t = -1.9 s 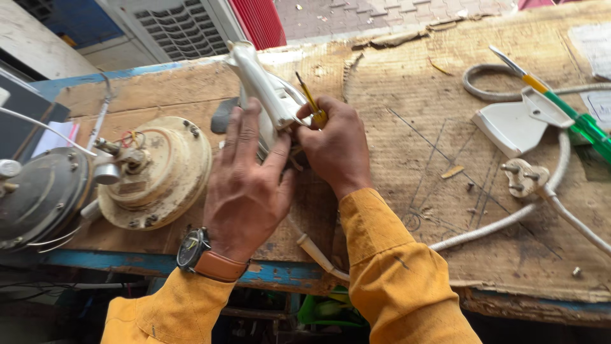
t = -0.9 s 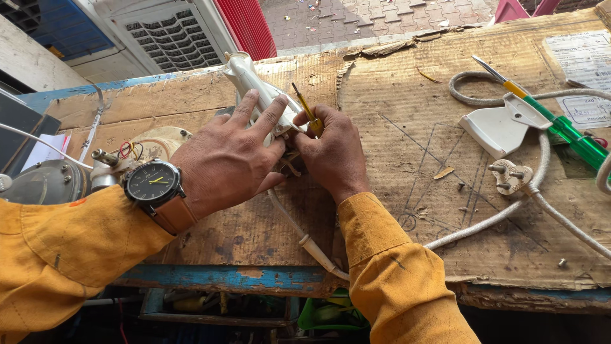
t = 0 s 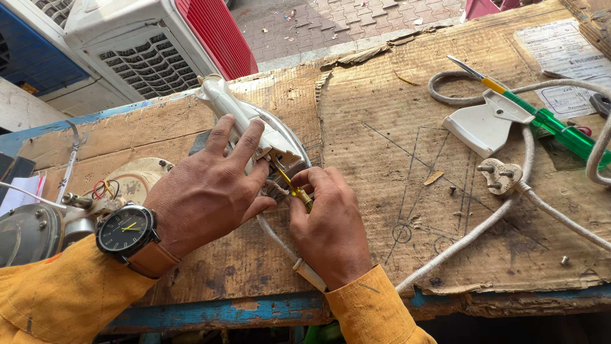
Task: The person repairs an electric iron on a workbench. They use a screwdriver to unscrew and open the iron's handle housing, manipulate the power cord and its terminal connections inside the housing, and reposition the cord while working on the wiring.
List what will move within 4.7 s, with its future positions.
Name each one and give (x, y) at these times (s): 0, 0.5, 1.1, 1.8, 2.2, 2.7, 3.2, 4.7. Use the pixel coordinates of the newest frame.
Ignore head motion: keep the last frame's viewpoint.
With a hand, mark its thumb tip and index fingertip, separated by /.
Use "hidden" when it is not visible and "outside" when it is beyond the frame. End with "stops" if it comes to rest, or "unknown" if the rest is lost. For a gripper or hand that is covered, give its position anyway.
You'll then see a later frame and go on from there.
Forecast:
white electric iron: (244, 119) (237, 123) (224, 115) (204, 109) (200, 114) (168, 105) (153, 101) (174, 135)
small yellow screwdriver: (293, 187) (285, 187) (271, 180) (253, 179) (249, 187) (243, 179) (234, 172) (173, 203)
left hand: (270, 211)/(262, 162) (267, 206)/(251, 162) (256, 202)/(238, 152) (227, 213)/(217, 160) (229, 200)/(224, 170) (198, 190)/(200, 164) (188, 174)/(192, 152) (177, 118)/(146, 102)
right hand: (293, 198)/(296, 183) (287, 193)/(288, 179) (258, 184)/(270, 165) (248, 189)/(261, 178) (245, 201)/(263, 184) (242, 191)/(254, 174) (227, 181)/(245, 172) (171, 222)/(175, 184)

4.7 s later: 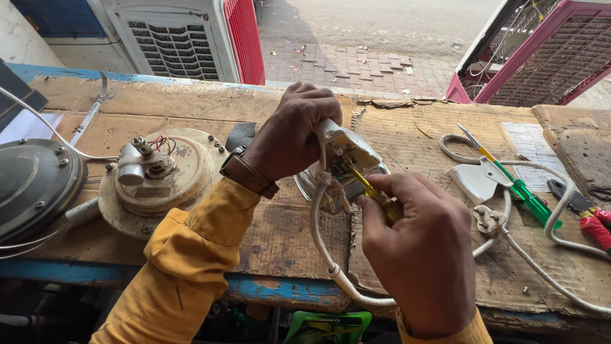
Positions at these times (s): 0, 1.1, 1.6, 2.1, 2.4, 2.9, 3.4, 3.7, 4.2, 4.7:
white electric iron: (336, 153) (349, 174) (350, 175) (348, 176) (339, 173) (330, 175) (323, 169) stops
small yellow screwdriver: (372, 193) (379, 226) (367, 212) (374, 219) (372, 236) (354, 259) (424, 199) (403, 228) (388, 218) (384, 225)
white braided power cord with plug: (346, 285) (346, 285) (346, 285) (346, 285) (346, 285) (415, 288) (412, 279) (395, 312) (374, 309) (378, 308)
left hand: (337, 142)/(329, 129) (342, 169)/(346, 160) (347, 170)/(347, 160) (351, 174)/(352, 164) (349, 187)/(357, 176) (327, 172)/(343, 149) (333, 245)/(332, 230) (348, 249)/(348, 229) (340, 237)/(343, 218) (344, 227)/(343, 220)
right hand: (371, 203)/(375, 183) (373, 234)/(383, 215) (372, 236)/(376, 211) (389, 233)/(391, 222) (380, 249)/(371, 239) (336, 242)/(346, 237) (393, 204)/(393, 205) (376, 233)/(378, 225) (360, 220)/(372, 222) (370, 223)/(373, 215)

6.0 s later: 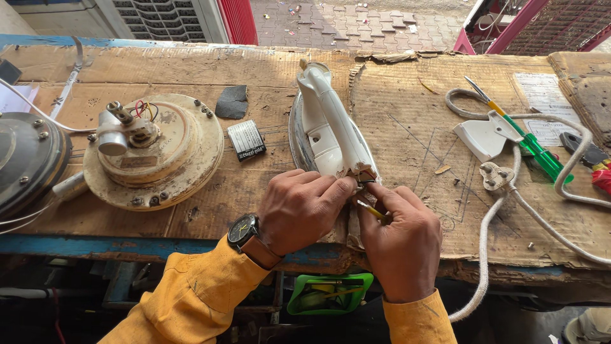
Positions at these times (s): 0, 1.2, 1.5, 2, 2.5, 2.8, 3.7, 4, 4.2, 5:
small yellow screwdriver: (375, 212) (387, 192) (390, 191) (380, 198) (408, 216) (423, 222) (407, 248) (382, 256) (409, 217) (378, 213)
white braided power cord with plug: (468, 308) (400, 289) (401, 288) (473, 297) (400, 292) (396, 278) (479, 285) (354, 240) (380, 279) (365, 272)
left hand: (348, 194)/(348, 183) (354, 173)/(341, 170) (341, 184)/(334, 172) (349, 197)/(357, 173) (348, 196)/(352, 182) (344, 200)/(352, 184) (349, 203)/(351, 189) (354, 210)/(368, 190) (352, 206)/(363, 191) (340, 216)/(353, 209)
right hand: (363, 205)/(369, 183) (366, 195)/(364, 184) (362, 194)/(366, 187) (361, 189)/(369, 182) (378, 211)/(382, 196) (383, 208)/(384, 193) (368, 239)/(370, 217) (355, 256)/(362, 218) (399, 237)/(406, 205) (374, 222)/(381, 204)

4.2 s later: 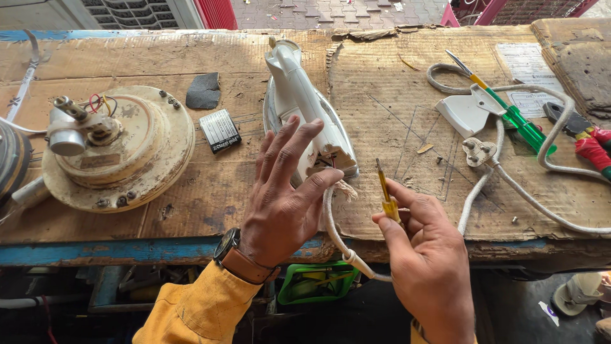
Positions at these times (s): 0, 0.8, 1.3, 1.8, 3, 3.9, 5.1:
white electric iron: (304, 107) (304, 111) (300, 108) (300, 111) (303, 101) (292, 95) (294, 101)
small yellow screwdriver: (388, 199) (357, 197) (367, 207) (396, 188) (383, 155) (389, 141) (370, 202)
white braided power cord with plug: (359, 264) (344, 257) (357, 260) (390, 256) (392, 225) (389, 224) (375, 150)
left hand: (329, 192)/(339, 175) (318, 202)/(330, 194) (335, 188)/(324, 163) (343, 190)/(342, 174) (354, 158)/(356, 128) (353, 144)/(359, 123) (315, 161)/(310, 144)
right hand: (378, 220)/(384, 187) (353, 206)/(359, 188) (374, 220)/(370, 201) (380, 185)/(377, 166) (365, 162)/(366, 148) (365, 152)/(365, 143) (364, 219)/(377, 195)

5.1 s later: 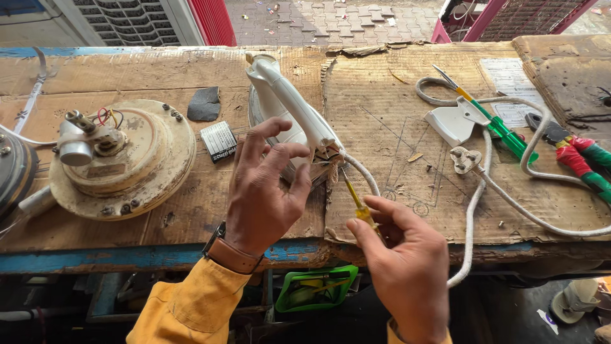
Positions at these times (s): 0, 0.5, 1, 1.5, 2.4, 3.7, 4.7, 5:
white electric iron: (286, 113) (286, 110) (286, 108) (287, 106) (285, 108) (279, 105) (278, 103) (290, 114)
small yellow screwdriver: (360, 207) (353, 179) (354, 178) (350, 177) (350, 178) (360, 192) (346, 180) (350, 178)
white braided power cord with plug: (370, 182) (370, 182) (370, 182) (370, 182) (370, 182) (362, 166) stops
left hand: (307, 168)/(302, 153) (316, 168)/(302, 129) (327, 161)/(300, 108) (325, 159)/(307, 106) (318, 163)/(300, 109) (337, 171)/(339, 169) (338, 167)/(347, 154) (321, 170)/(328, 138)
right hand: (354, 223)/(366, 201) (348, 182)/(354, 169) (347, 181)/(354, 169) (347, 179)/(352, 172) (339, 174)/(352, 165) (354, 201)/(364, 188) (340, 184)/(347, 166) (357, 193)/(359, 181)

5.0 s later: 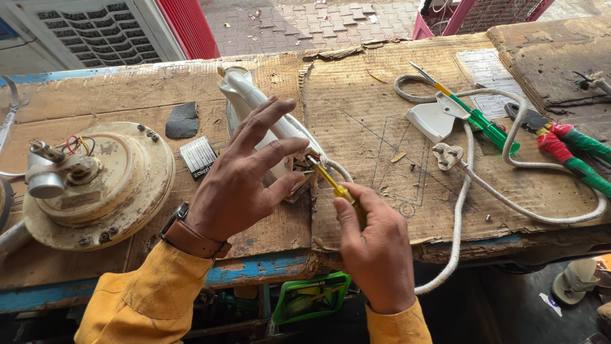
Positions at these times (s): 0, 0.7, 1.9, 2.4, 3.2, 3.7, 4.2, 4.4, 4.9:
small yellow screwdriver: (334, 185) (363, 181) (374, 114) (406, 140) (324, 192) (324, 191) (319, 185) (318, 179) (319, 187)
white braided power cord with plug: (342, 172) (366, 257) (385, 186) (366, 179) stops
left hand: (302, 181)/(306, 148) (285, 199)/(282, 179) (311, 185)/(314, 170) (300, 195)/(295, 186) (299, 184)/(299, 192) (295, 181)/(295, 194) (299, 181)/(298, 194) (299, 183)/(296, 196) (287, 157)/(284, 141)
right hand: (342, 200)/(344, 187) (338, 176)/(343, 165) (359, 129)/(357, 125) (397, 158)/(402, 138) (331, 198)/(331, 188) (328, 200)/(332, 189) (326, 200)/(328, 183) (327, 195)/(327, 179) (318, 195)/(326, 175)

